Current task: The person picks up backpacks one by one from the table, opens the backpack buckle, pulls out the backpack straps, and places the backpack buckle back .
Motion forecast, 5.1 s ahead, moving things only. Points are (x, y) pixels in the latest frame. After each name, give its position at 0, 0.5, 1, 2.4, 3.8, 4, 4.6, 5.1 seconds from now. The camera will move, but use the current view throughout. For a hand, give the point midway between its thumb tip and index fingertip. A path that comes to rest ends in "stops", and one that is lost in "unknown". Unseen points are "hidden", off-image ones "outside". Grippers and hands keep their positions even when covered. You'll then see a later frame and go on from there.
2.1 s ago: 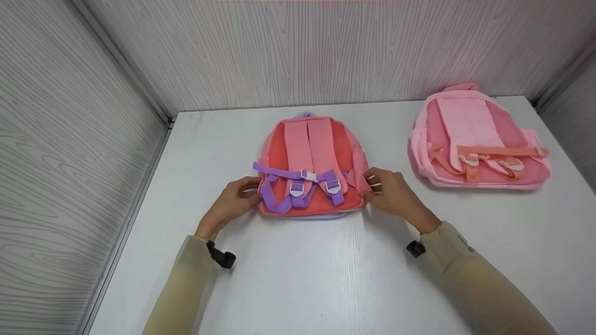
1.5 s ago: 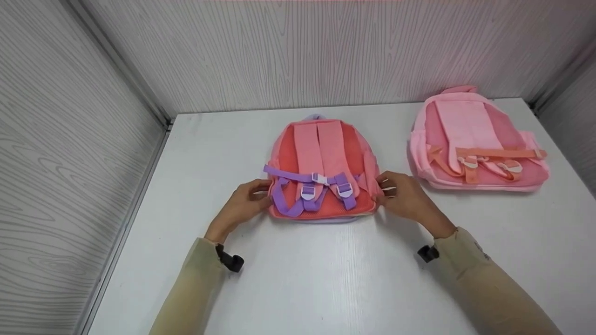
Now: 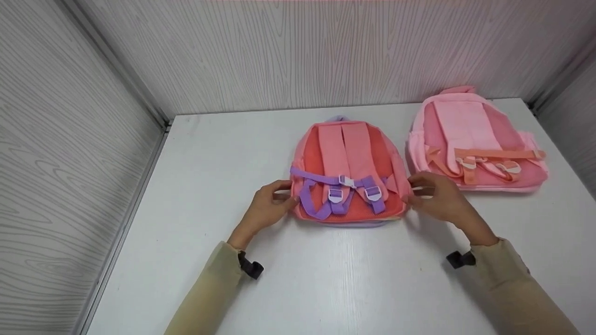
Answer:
left hand: (293, 187) (289, 170) (313, 169) (341, 177) stops
right hand: (399, 186) (396, 170) (374, 168) (343, 180) stops

